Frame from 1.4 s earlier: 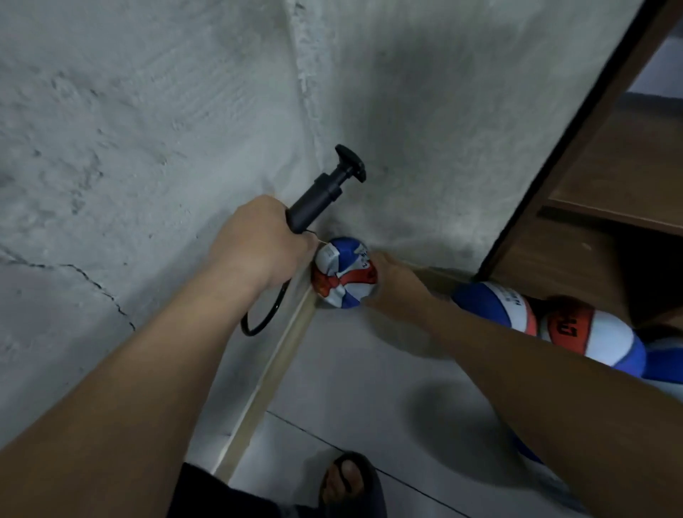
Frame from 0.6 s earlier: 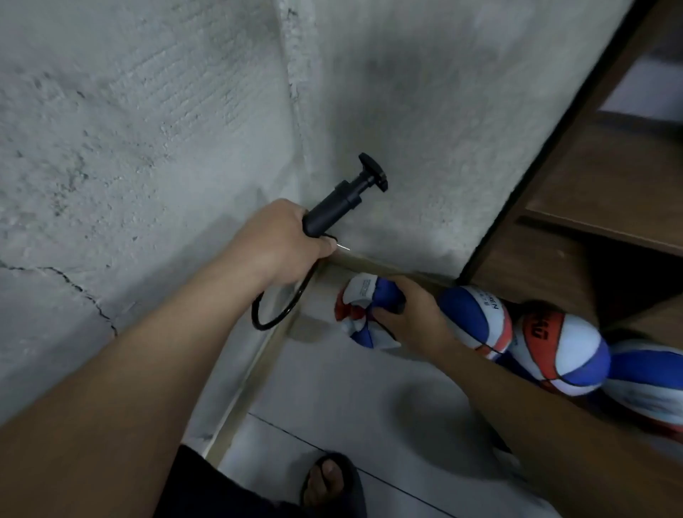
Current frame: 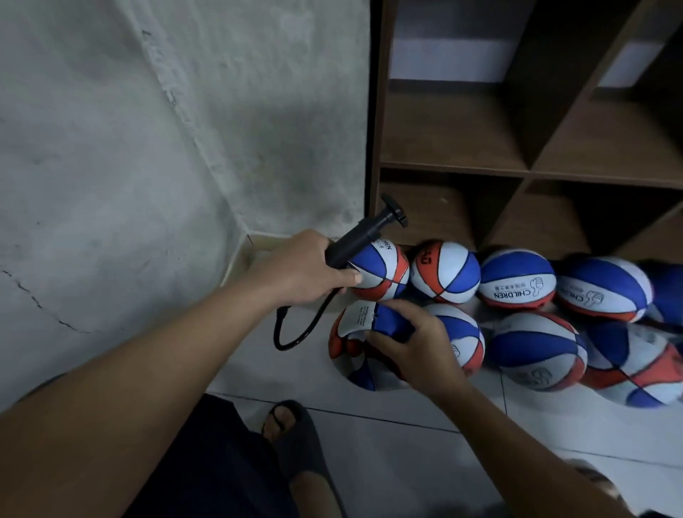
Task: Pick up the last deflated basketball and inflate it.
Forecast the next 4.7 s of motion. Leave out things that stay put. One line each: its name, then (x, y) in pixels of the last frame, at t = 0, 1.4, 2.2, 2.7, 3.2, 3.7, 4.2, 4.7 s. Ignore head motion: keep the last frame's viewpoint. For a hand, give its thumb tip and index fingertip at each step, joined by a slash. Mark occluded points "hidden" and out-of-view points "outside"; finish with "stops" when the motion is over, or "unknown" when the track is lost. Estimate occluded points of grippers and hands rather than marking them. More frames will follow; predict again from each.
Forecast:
black hand pump: (346, 248) (358, 272) (366, 292) (354, 299) (349, 327) (354, 327) (347, 320) (373, 320)
red, white and blue basketball: (372, 345) (378, 340) (378, 342) (382, 364) (375, 386) (360, 378) stops
left hand: (362, 273)/(347, 278) (363, 292)/(346, 298) (365, 307)/(351, 313) (361, 318)/(344, 320) (347, 339)/(331, 335) (349, 340)/(337, 332) (343, 335)/(322, 333) (364, 322)/(352, 320)
right hand: (367, 334)/(373, 305) (366, 321)/(375, 302) (361, 324)/(373, 312) (368, 350)/(377, 332) (373, 375)/(377, 353) (413, 302)/(394, 322) (456, 307)/(456, 319) (416, 306)/(409, 323)

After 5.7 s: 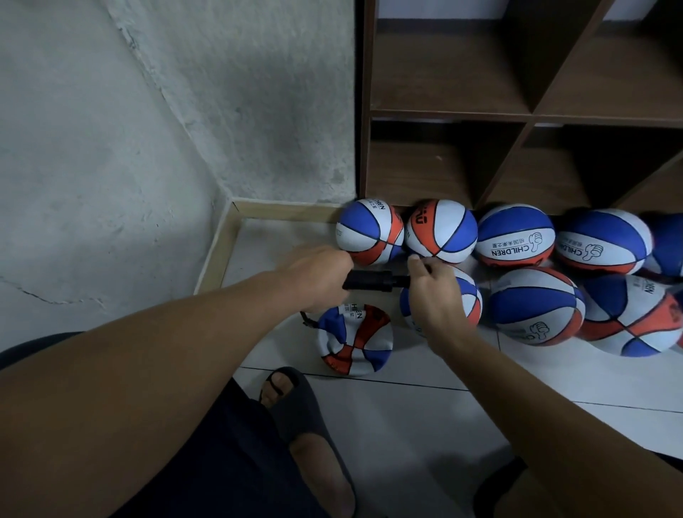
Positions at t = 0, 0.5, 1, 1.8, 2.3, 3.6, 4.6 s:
left hand: (344, 283)/(335, 286) (338, 281)/(323, 283) (346, 287)/(332, 291) (354, 284)/(343, 286) (361, 290)/(344, 290) (352, 284)/(338, 284) (355, 291)/(338, 293)
right hand: (415, 254)/(404, 273) (437, 248)/(436, 265) (413, 256)/(407, 277) (465, 246)/(457, 259) (408, 255)/(401, 275) (422, 267)/(417, 283) (406, 260)/(400, 281)

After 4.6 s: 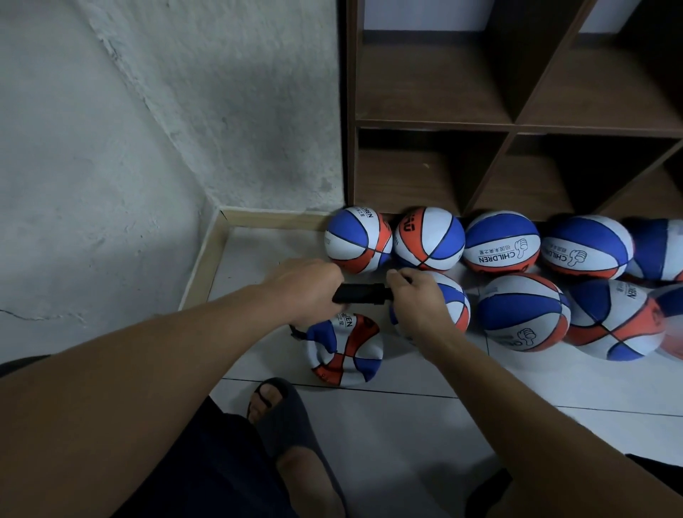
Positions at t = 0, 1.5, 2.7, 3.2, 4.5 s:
black hand pump: (348, 293) (347, 286) (342, 272) (352, 281) (345, 279)
left hand: (341, 301)/(324, 303) (344, 299)/(322, 294) (336, 282)/(316, 285) (342, 287)/(330, 288) (335, 290)/(321, 295)
right hand: (392, 270)/(387, 291) (433, 262)/(434, 277) (417, 252)/(422, 269) (394, 263)/(394, 285) (443, 252)/(441, 265)

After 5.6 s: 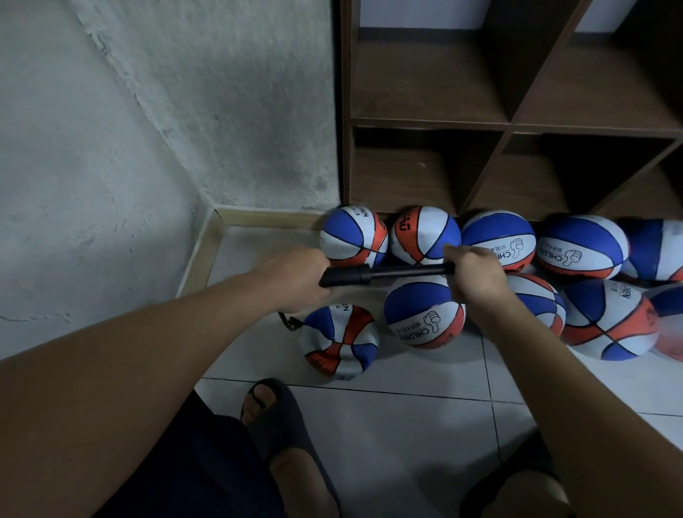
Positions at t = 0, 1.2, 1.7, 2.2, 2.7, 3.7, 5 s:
black hand pump: (344, 276) (347, 285) (348, 295) (345, 283) (341, 297) stops
left hand: (330, 287)/(317, 292) (337, 292)/(318, 291) (344, 302)/(324, 300) (334, 295)/(318, 296) (328, 303)/(318, 301) stops
right hand: (450, 252)/(454, 263) (434, 266)/(432, 281) (391, 268)/(382, 289) (446, 258)/(444, 271) (383, 272)/(379, 295) stops

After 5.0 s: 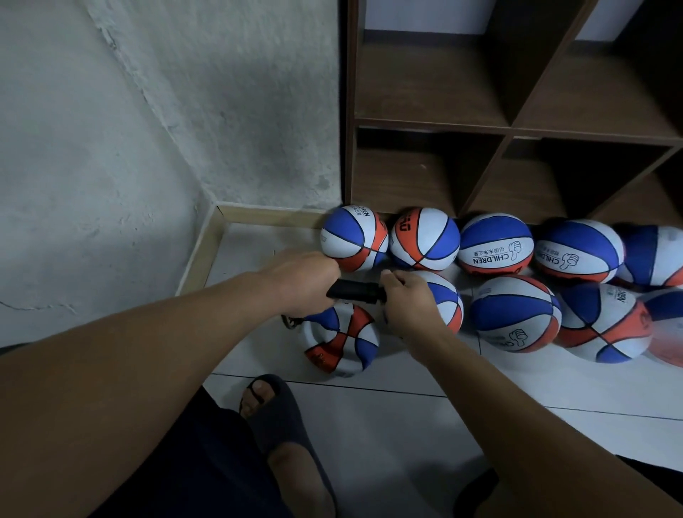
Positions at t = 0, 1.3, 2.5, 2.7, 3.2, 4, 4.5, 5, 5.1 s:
black hand pump: (343, 289) (337, 276) (344, 282) (347, 285) (349, 283) (349, 296) (344, 280) (343, 299) (344, 298)
right hand: (387, 270)/(382, 292) (444, 251)/(449, 265) (432, 269)/(430, 277) (401, 271)/(399, 285) (392, 263)/(391, 279) (392, 277)/(386, 293) (448, 257)/(449, 268) (385, 281)/(379, 298) (385, 277)/(379, 295)

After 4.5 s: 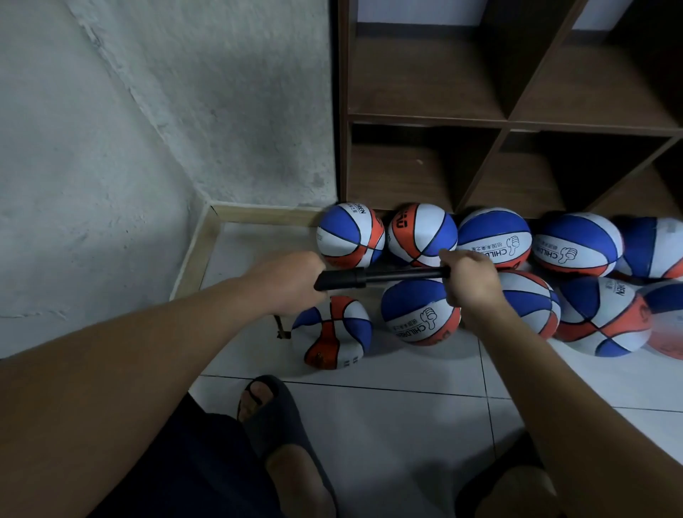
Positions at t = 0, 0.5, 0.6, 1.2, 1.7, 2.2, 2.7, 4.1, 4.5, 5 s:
black hand pump: (339, 280) (340, 299) (340, 298) (338, 284) (340, 296) (336, 292) (335, 300) (330, 276) (340, 292) (340, 290)
left hand: (320, 290)/(310, 293) (320, 304)/(313, 304) (321, 303)/(314, 304) (328, 296)/(311, 301) (330, 303)/(316, 303) (321, 306)/(305, 304) (329, 307)/(314, 306) (326, 285)/(306, 288) (326, 298)/(313, 301) (335, 301)/(317, 303)
right hand: (445, 254)/(447, 266) (381, 280)/(376, 298) (381, 276)/(375, 294) (435, 252)/(432, 268) (381, 274)/(380, 294) (439, 266)/(440, 274) (376, 274)/(374, 295) (422, 249)/(417, 263) (403, 270)/(397, 289) (397, 262)/(395, 282)

